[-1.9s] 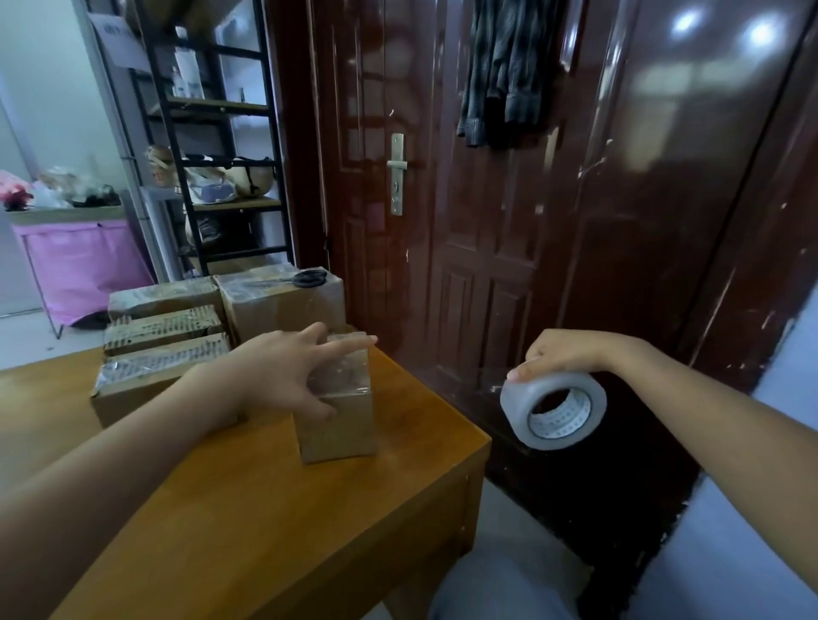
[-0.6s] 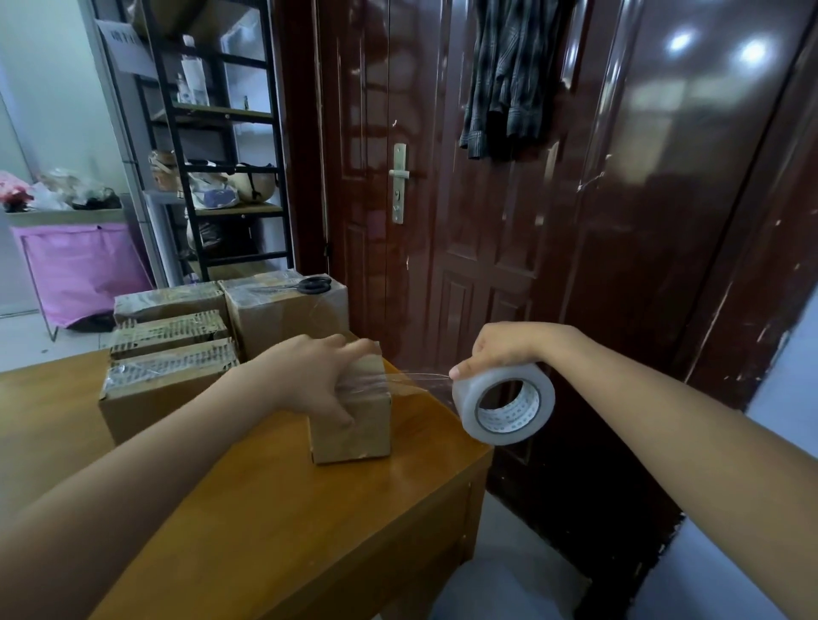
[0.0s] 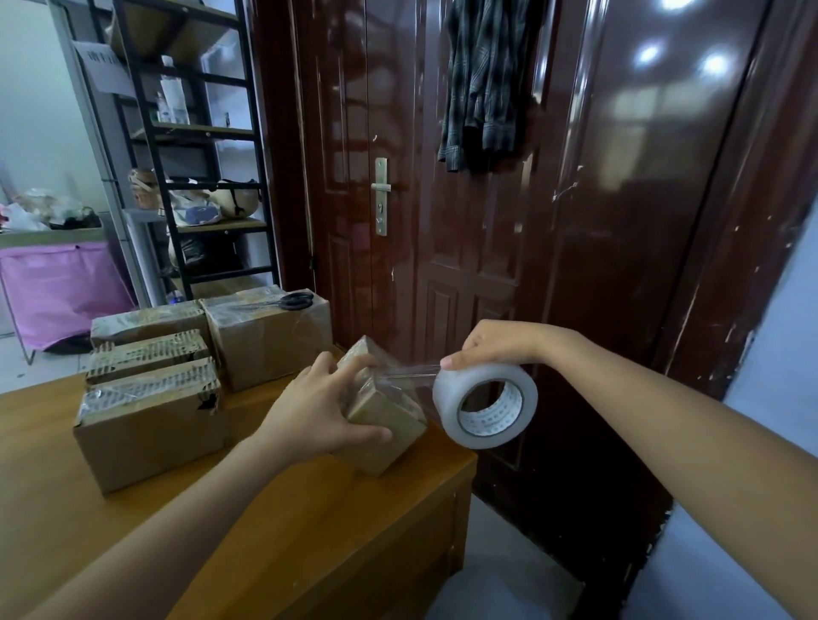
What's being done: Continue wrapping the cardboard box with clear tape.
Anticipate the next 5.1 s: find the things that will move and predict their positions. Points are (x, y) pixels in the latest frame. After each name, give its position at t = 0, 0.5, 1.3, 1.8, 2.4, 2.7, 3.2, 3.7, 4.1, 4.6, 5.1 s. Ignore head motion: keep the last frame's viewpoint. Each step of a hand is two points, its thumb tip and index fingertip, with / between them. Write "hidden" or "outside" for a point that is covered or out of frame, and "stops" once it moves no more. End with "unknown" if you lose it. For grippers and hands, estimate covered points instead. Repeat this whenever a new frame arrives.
small taped cardboard box: (377, 409) (379, 418) (368, 424) (331, 434) (340, 414) (345, 422) (366, 412) (327, 423) (327, 427) (338, 427) (361, 422)
roll of clear tape: (486, 404) (464, 418) (393, 352) (323, 362) (539, 426) (545, 429) (558, 403) (481, 424) (479, 426) (487, 403) (458, 399)
left hand: (397, 437)/(381, 356) (396, 448)/(372, 380) (374, 422)/(353, 355) (334, 437)/(320, 381) (338, 447)/(336, 372) (352, 443)/(389, 364) (382, 444)/(386, 350) (340, 448)/(305, 380) (344, 453)/(345, 365) (363, 450)/(376, 368) (369, 443)/(351, 371)
right hand: (437, 360)/(485, 366) (422, 371)/(468, 376) (393, 303)/(378, 303) (350, 322)/(348, 372) (498, 382)/(531, 400) (511, 379)/(523, 407) (527, 344)/(551, 385) (442, 370)/(479, 397) (437, 372)/(481, 392) (438, 352)/(490, 364) (412, 338)/(452, 370)

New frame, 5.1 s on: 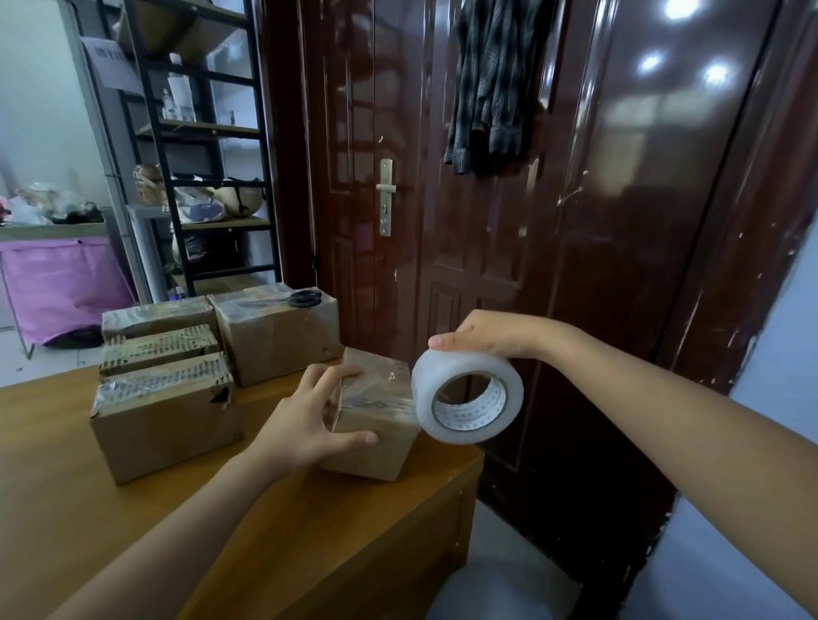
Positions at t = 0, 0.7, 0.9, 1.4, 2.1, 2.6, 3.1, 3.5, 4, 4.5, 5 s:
small taped cardboard box: (373, 417) (370, 420) (375, 424) (378, 413) (351, 426) (350, 409) (354, 419) (367, 413) (344, 421) (354, 428) (372, 412)
roll of clear tape: (468, 396) (467, 422) (463, 418) (428, 352) (364, 352) (577, 453) (582, 450) (591, 419) (524, 427) (525, 435) (512, 403)
left hand: (382, 438)/(363, 367) (375, 446)/(365, 379) (403, 446)/(413, 360) (394, 423)/(362, 343) (365, 423)/(347, 364) (364, 428)/(347, 367) (368, 432)/(396, 351) (397, 427)/(395, 345) (348, 439)/(319, 386) (370, 430)/(405, 354) (380, 435)/(384, 344)
right hand: (423, 336)/(462, 368) (415, 366)/(466, 374) (450, 362)/(466, 395) (429, 298)/(423, 320) (386, 298)/(383, 354) (523, 414)/(570, 413) (534, 399)/(583, 408) (545, 364)/(594, 377) (474, 379)/(522, 380) (473, 389)/(520, 388) (466, 351)/(515, 358)

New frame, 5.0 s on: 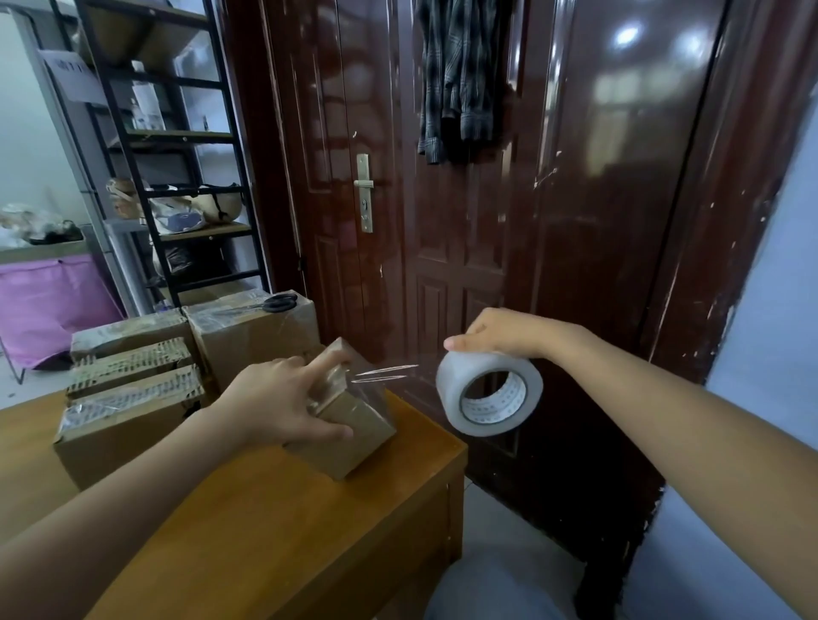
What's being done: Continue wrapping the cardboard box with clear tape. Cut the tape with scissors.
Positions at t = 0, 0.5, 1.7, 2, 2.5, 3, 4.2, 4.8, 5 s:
small taped cardboard box: (345, 414) (332, 421) (312, 421) (307, 423) (305, 419) (311, 383) (301, 367) stops
roll of clear tape: (489, 392) (443, 414) (448, 407) (443, 420) (424, 423) (388, 426) (335, 441) stops
black-handled scissors: (265, 304) (265, 304) (265, 304) (265, 304) (265, 304) (265, 304) (265, 304) (269, 303) (304, 314)
left hand: (351, 437)/(356, 344) (347, 451)/(304, 386) (320, 443)/(307, 368) (307, 454)/(285, 384) (302, 460)/(300, 389) (290, 420)/(314, 378) (316, 387)/(283, 365) (311, 385)/(289, 356) (311, 386)/(289, 358)
right hand: (441, 344)/(490, 347) (389, 368)/(435, 366) (394, 369)/(443, 367) (374, 389)/(421, 381) (352, 399)/(396, 391) (347, 367)/(366, 396) (287, 280)/(286, 286) (281, 298)/(283, 289) (318, 319)/(319, 308)

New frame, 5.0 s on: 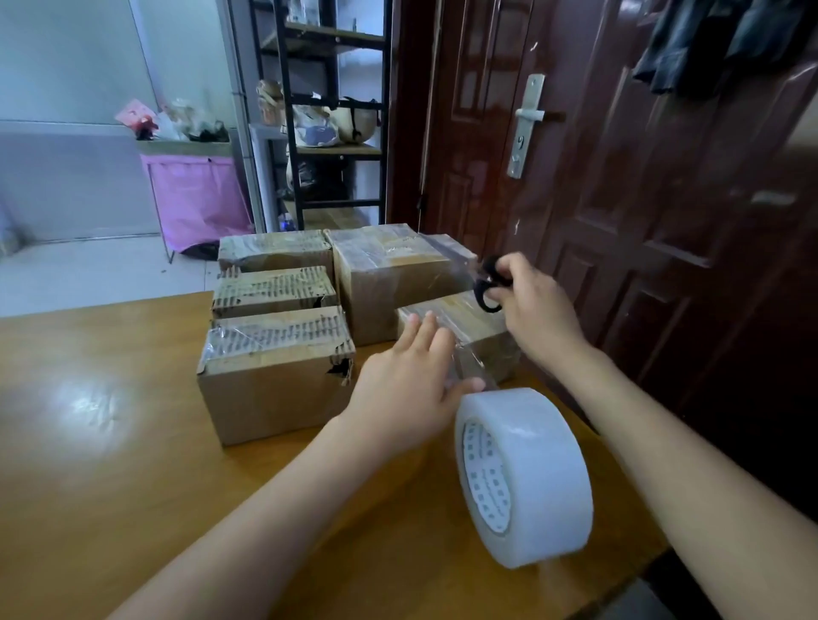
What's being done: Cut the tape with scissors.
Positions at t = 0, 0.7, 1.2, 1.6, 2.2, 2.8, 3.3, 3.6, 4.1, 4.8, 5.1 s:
small taped cardboard box: (467, 337) (489, 341) (490, 341) (489, 344) (473, 328) (482, 335) stops
black-handled scissors: (476, 274) (540, 348) (540, 347) (561, 337) (506, 282) (552, 318) (530, 356) (531, 354) (529, 356) (534, 362) (536, 365)
left hand: (481, 375)/(450, 326) (502, 389)/(458, 321) (509, 394)/(460, 322) (513, 396)/(460, 323) (492, 377)/(448, 316) (494, 374)/(460, 311) stops
right hand: (491, 284)/(493, 268) (570, 367)/(563, 325) (579, 353)/(561, 331) (587, 361)/(585, 329) (523, 296)/(528, 276) (561, 338)/(568, 311) (555, 376)/(554, 341) (563, 359)/(563, 338) (558, 376)/(563, 339) (572, 371)/(571, 350) (580, 372)/(576, 354)

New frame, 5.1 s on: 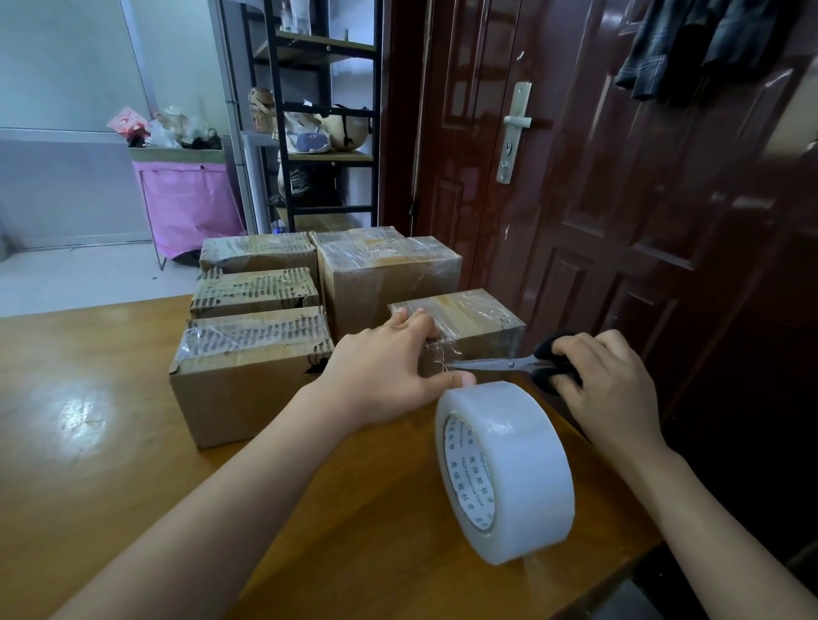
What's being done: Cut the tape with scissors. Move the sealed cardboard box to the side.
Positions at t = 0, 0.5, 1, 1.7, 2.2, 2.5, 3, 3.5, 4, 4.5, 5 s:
roll of clear tape: (504, 472) (504, 472) (504, 472) (503, 473) (511, 480) (512, 484) (515, 487) (511, 483) stops
black-handled scissors: (519, 364) (533, 274) (405, 247) stops
left hand: (474, 370)/(438, 310) (476, 372)/(438, 319) (476, 375)/(440, 306) (474, 378)/(434, 317) (482, 381)/(437, 316) (445, 316)/(428, 308) (439, 362)/(428, 327) (416, 333)/(429, 318) (410, 316)/(429, 321) (413, 333)/(412, 324) (422, 359)/(425, 329)
right hand: (563, 371)/(559, 353) (547, 291)/(560, 283) (434, 232)/(423, 226) (437, 376)/(424, 387) (451, 376)/(445, 390) (461, 370)/(457, 389) (475, 362)/(466, 387) (478, 362)/(472, 381) (481, 365)/(477, 396) (478, 364)/(477, 390) (483, 365)/(483, 392)

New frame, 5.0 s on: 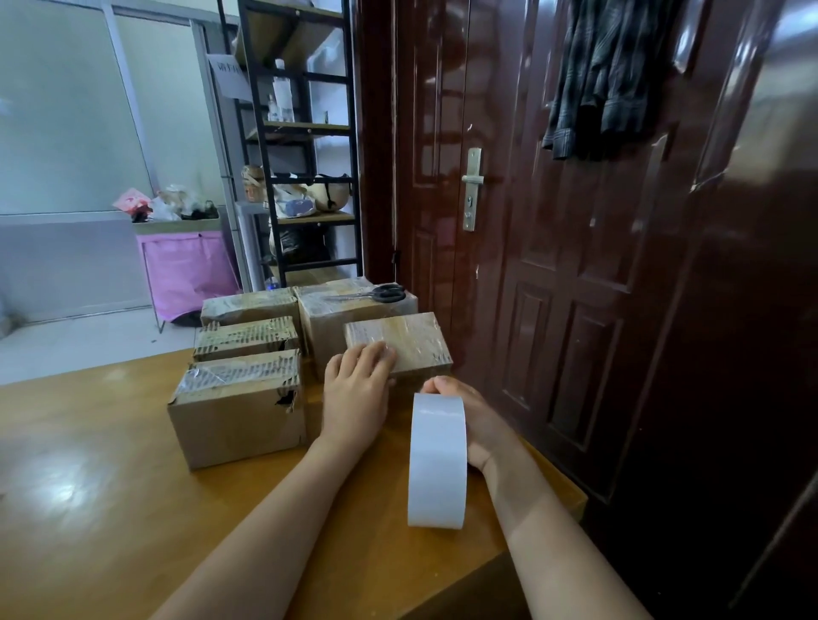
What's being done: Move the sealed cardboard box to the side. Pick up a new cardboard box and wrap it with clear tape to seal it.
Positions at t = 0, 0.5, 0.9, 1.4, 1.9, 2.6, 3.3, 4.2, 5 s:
roll of clear tape: (437, 460) (437, 460) (438, 460) (468, 466) (652, 486) (634, 459) (646, 460) (685, 452) (598, 399)
cardboard box with torn corner: (239, 409) (239, 409) (239, 409) (266, 427) (403, 502) (434, 506) (462, 491) stops
left hand: (386, 383)/(386, 357) (403, 400)/(408, 361) (388, 355)/(403, 310) (308, 421)/(295, 361) (428, 414)/(403, 439) (488, 449)/(456, 392) (420, 325)/(439, 333) (620, 326)/(595, 344) (431, 329)/(444, 336)
right hand: (428, 380)/(426, 401) (428, 377)/(425, 398) (430, 379)/(425, 395) (464, 373)/(457, 396) (591, 377)/(606, 409) (584, 354)/(604, 388) (563, 353)/(584, 386) (622, 318)/(599, 318) (687, 359)/(623, 389)

